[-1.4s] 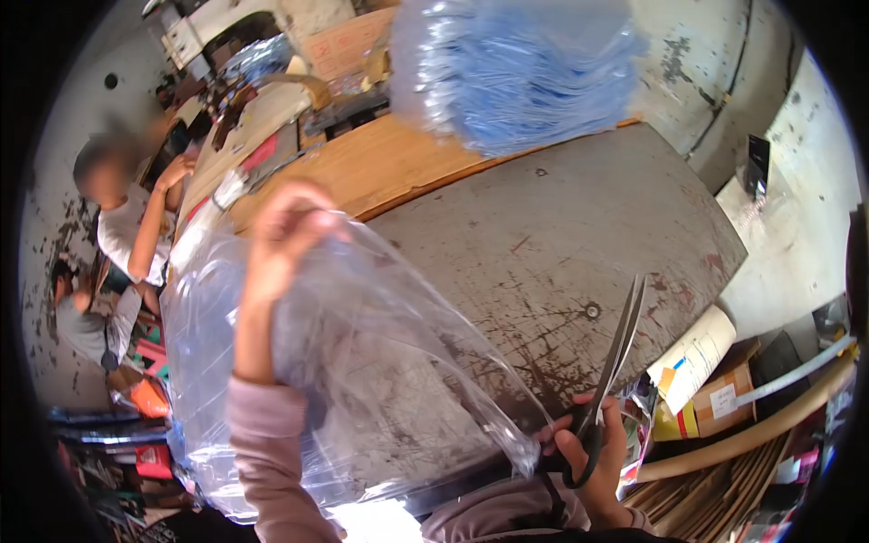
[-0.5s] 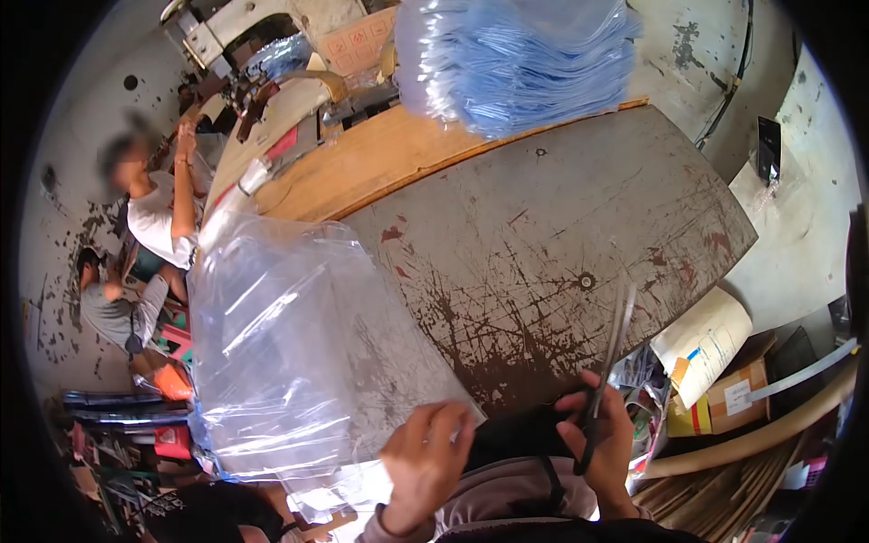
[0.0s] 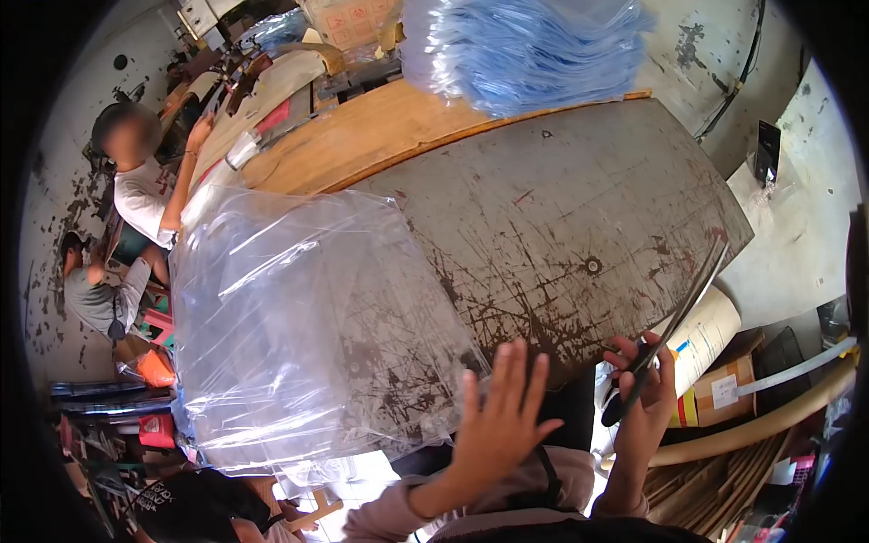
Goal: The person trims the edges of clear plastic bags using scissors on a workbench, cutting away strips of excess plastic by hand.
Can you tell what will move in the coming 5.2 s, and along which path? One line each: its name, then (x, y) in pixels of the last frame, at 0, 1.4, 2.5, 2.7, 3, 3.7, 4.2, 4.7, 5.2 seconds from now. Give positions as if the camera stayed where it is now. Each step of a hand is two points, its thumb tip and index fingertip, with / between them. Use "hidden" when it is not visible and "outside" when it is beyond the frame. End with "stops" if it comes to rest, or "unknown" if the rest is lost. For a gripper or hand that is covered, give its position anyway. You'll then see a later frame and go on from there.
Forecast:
black-handled scissors: (654, 348) (538, 427) (526, 419) stops
clear plastic bag with handles: (339, 333) (386, 338) (386, 340) (385, 339) stops
left hand: (558, 420)/(539, 360) (486, 421)/(500, 414) (494, 417)/(507, 413) (491, 420)/(506, 415) (492, 423)/(506, 415) (498, 422)/(508, 409) (498, 422)/(508, 410) (498, 429)/(511, 414) (499, 426)/(514, 416)
right hand: (620, 371)/(645, 333) (513, 481)/(545, 435) (522, 481)/(537, 447) (522, 480)/(538, 446) (522, 482)/(536, 447) (520, 482)/(537, 445) (521, 483)/(537, 448) (519, 483)/(538, 442) (517, 483)/(534, 442)

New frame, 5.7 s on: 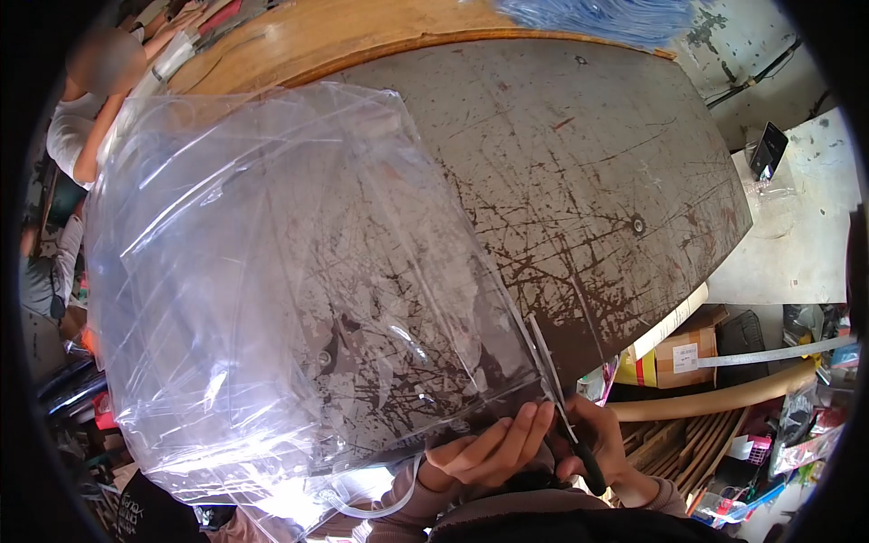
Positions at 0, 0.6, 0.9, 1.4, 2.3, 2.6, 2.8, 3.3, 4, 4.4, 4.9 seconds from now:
black-handled scissors: (559, 402) (559, 400) (572, 401) (634, 264) (628, 263) (628, 263) (628, 263) (628, 263) (628, 263) (630, 269) (638, 275)
clear plastic bag with handles: (353, 296) (349, 295) (345, 298) (326, 301) (330, 287) (321, 285) (331, 271) (330, 275) (369, 321) (355, 356) (400, 392)
left hand: (530, 423)/(546, 411) (530, 423)/(549, 411) (538, 406)/(530, 384) (502, 420)/(511, 396) (517, 404)/(498, 414) (505, 412)/(494, 416) (507, 417)/(504, 422) (509, 405)/(503, 413) (567, 460)/(564, 450) (442, 517)/(445, 498) (393, 529)/(411, 499)
right hand: (547, 479)/(549, 419) (544, 472)/(553, 411) (551, 470)/(563, 412) (632, 331)/(664, 278) (566, 424)/(552, 411) (555, 394)/(559, 386) (570, 139)/(580, 128) (619, 167)/(617, 155) (639, 353)/(658, 314) (632, 338)/(659, 294) (653, 324)/(672, 285)

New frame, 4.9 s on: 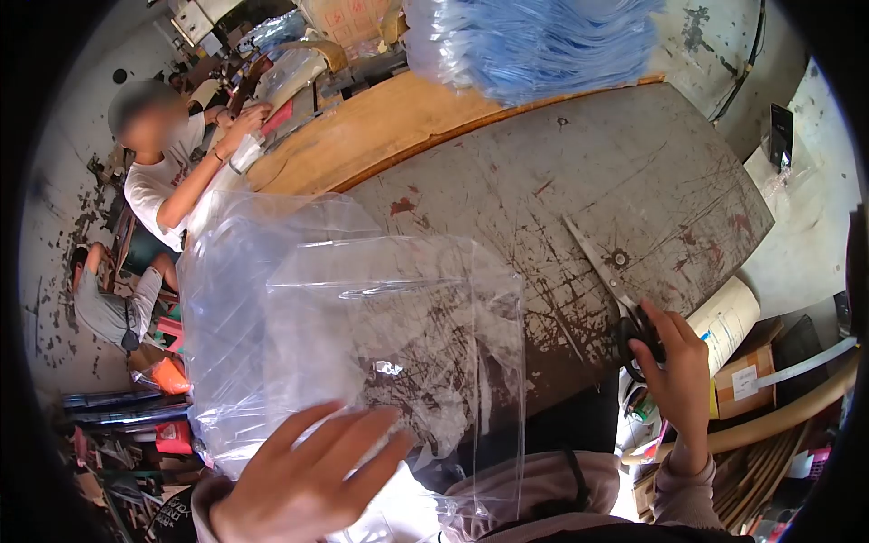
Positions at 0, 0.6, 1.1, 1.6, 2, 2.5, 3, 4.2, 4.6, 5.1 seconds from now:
black-handled scissors: (622, 301) (649, 325) (632, 363) (565, 428) (555, 424) (552, 415) (551, 410) (617, 375) (577, 413) (582, 424)
clear plastic bag with handles: (396, 373) (400, 344) (440, 364) (439, 404) (433, 392) (432, 376) (430, 374) (142, 151) (395, 329) (388, 335)
left hand: (382, 469)/(394, 443) (507, 284)/(508, 260) (503, 235)/(495, 233) (498, 324)/(491, 313) (504, 322)/(489, 316) (505, 301)/(506, 293) (509, 284)/(507, 274) unknown
right hand: (637, 343)/(650, 304) (661, 387)/(649, 331) (609, 419)/(618, 376) (561, 485)/(559, 437) (529, 481)/(550, 427) (529, 476)/(548, 421) (525, 475)/(550, 422) (597, 429)/(599, 389) (556, 463)/(562, 429) (560, 474)/(567, 438)

